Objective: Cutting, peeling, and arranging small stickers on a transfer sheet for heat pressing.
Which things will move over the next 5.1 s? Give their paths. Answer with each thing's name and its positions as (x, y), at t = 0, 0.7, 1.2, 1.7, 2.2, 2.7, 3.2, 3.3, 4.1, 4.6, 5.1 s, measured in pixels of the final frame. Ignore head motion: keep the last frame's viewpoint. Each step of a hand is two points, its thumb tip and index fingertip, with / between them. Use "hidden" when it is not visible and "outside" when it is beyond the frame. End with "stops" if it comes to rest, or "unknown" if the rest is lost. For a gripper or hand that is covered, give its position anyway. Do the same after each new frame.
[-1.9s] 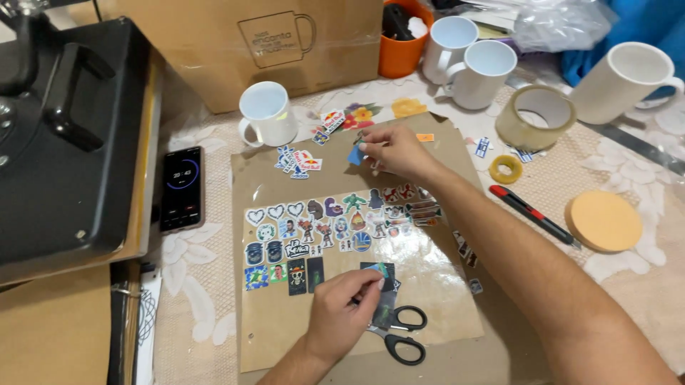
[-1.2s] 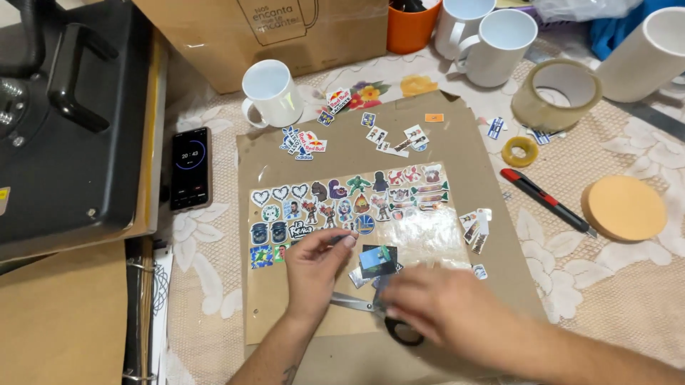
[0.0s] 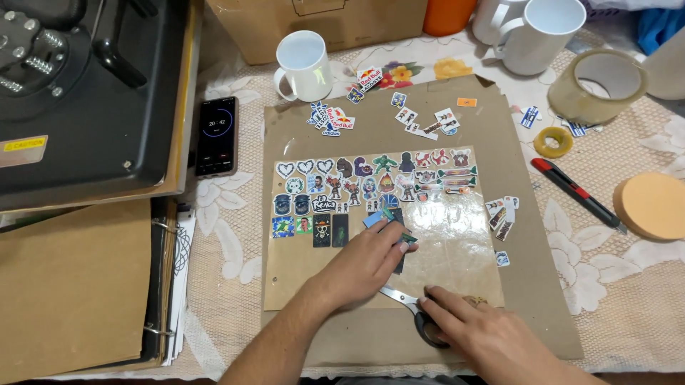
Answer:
black-handled scissors: (418, 307) (520, 296) (575, 114) (474, 178) (467, 169) (467, 167) (466, 168) (467, 169) (458, 176) (468, 171) (506, 146)
blue and green rectangular sticker: (407, 240) (393, 214) (461, 147) (437, 148) (438, 143) (441, 143) (439, 143) (437, 141) (428, 118) (425, 118) (447, 151)
left hand: (403, 243)/(397, 253) (397, 217)/(399, 216) (474, 155)/(468, 146) (448, 156)/(453, 156) (450, 151)/(460, 139) (451, 152)/(459, 144) (450, 154)/(458, 143) (449, 152)/(452, 157) (435, 131)/(445, 136) (431, 130)/(442, 125) (449, 140)/(462, 134)
right hand: (449, 339)/(422, 300) (482, 330)/(498, 296) (484, 159)/(519, 160) (427, 203)/(447, 204) (427, 192)/(426, 168) (420, 187)/(426, 168) (429, 189)/(423, 163) (435, 193)/(428, 176) (424, 202)/(437, 203) (424, 198)/(439, 199) (449, 178)/(456, 192)

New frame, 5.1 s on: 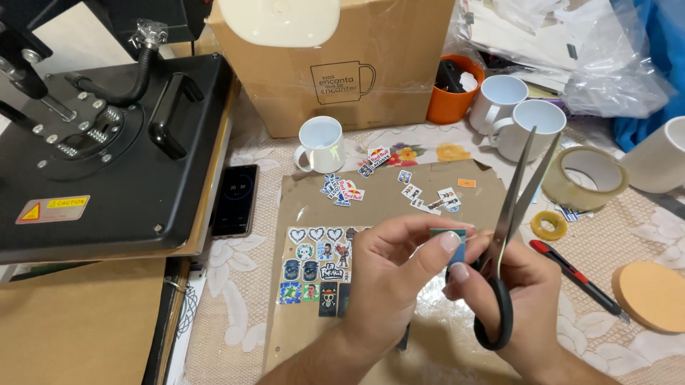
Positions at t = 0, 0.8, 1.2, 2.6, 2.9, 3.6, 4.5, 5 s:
black-handled scissors: (503, 244) (464, 265) (465, 263) (479, 295) (481, 297) (502, 263) (524, 242) (462, 260)
blue and green rectangular sticker: (453, 244) (444, 263) (446, 262) (429, 274) (429, 275) (458, 277) (445, 242) (430, 232)
left hand: (454, 238)/(465, 232) (451, 244)/(456, 250) (451, 241)/(455, 246) (446, 269)/(453, 258) (442, 274)/(451, 261) (459, 284)/(455, 284) (459, 245)/(471, 237) (447, 234)/(454, 235)
right hand: (454, 265)/(461, 278) (438, 285)/(438, 277) (439, 284)/(442, 280) (464, 319)/(477, 331) (471, 320)/(482, 334) (461, 292)/(473, 297) (467, 267)/(471, 266) (425, 276)/(431, 265)

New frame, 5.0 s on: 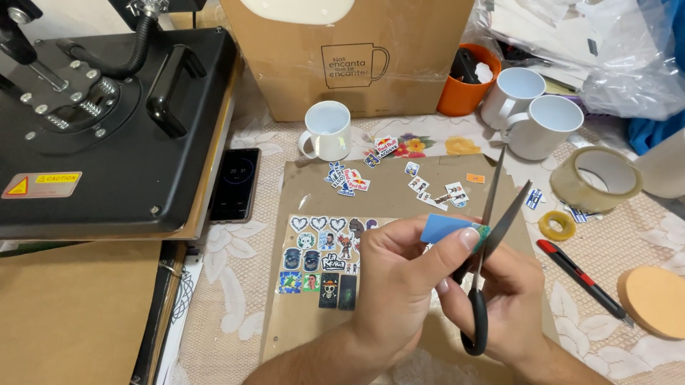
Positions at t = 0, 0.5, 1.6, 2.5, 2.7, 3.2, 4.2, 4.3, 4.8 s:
black-handled scissors: (481, 262) (484, 258) (496, 287) (498, 275) (492, 271) (492, 268) (504, 292) (503, 292) (503, 274)
blue and green rectangular sticker: (454, 232) (457, 233) (443, 240) (471, 256) (470, 259) (473, 258) (458, 275) (456, 274) (475, 264)
left hand: (473, 236)/(481, 237) (474, 236)/(482, 233) (462, 258)/(465, 244) (468, 242)/(474, 242) (469, 244)/(470, 240) (471, 246)/(474, 242) (460, 269)/(456, 265) (463, 271)/(454, 266) (477, 251)/(473, 252)
right hand: (440, 277)/(447, 265) (448, 270)/(449, 261) (478, 312)/(491, 325) (454, 294)/(460, 291) (452, 288)/(453, 274) (460, 281)/(446, 252) (496, 328)/(519, 336) (495, 326)/(522, 340) (454, 295)/(470, 298)

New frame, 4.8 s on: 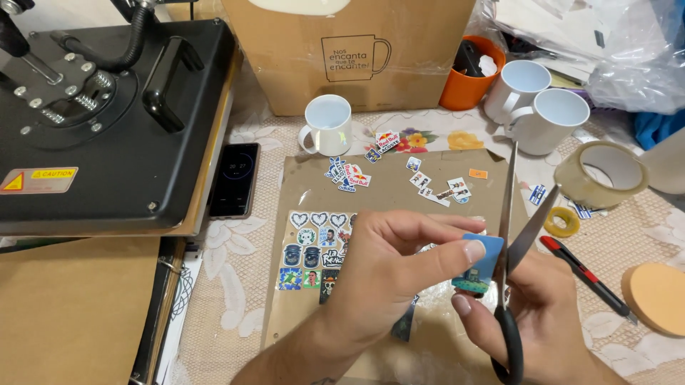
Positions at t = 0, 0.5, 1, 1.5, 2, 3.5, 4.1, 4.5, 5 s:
black-handled scissors: (506, 273) (500, 269) (502, 269) (505, 282) (507, 284) (531, 369) outside outside (501, 356)
blue and green rectangular sticker: (478, 263) (480, 262) (478, 263) (464, 267) (464, 271) (360, 337) (360, 337) (360, 337) (401, 308)
left hand: (480, 250)/(476, 250) (479, 250)/(477, 249) (478, 250)/(476, 249) (468, 256)/(461, 257) (468, 262)/(463, 258) (529, 362)/(537, 341) (560, 259)/(562, 258) (379, 279)/(366, 279) (372, 302)/(380, 299)
right hand: (456, 293)/(472, 297) (461, 288)/(458, 264) (466, 291)/(457, 268) (475, 309)/(502, 323) (488, 318)/(510, 324) outside/(470, 356) outside outside outside/(485, 374)

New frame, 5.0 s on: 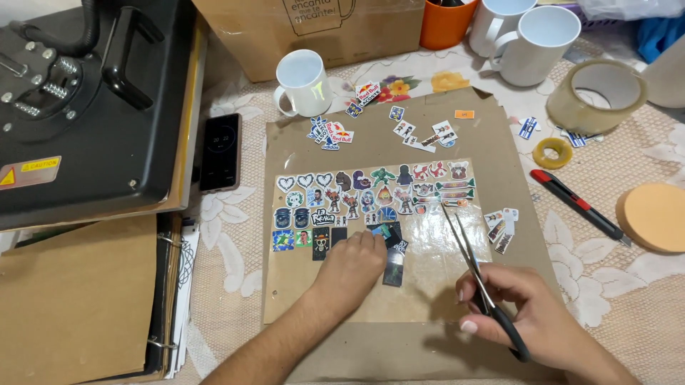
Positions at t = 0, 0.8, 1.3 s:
black-handled scissors: (482, 289) (548, 148) (560, 159)
blue and green rectangular sticker: (377, 253) (455, 173) (442, 161)
left hand: (365, 255)/(371, 251) (442, 190)/(452, 133) (451, 174)/(454, 162)
right hand: (459, 322)/(468, 307) (471, 198)/(510, 190) (466, 203)/(503, 196)

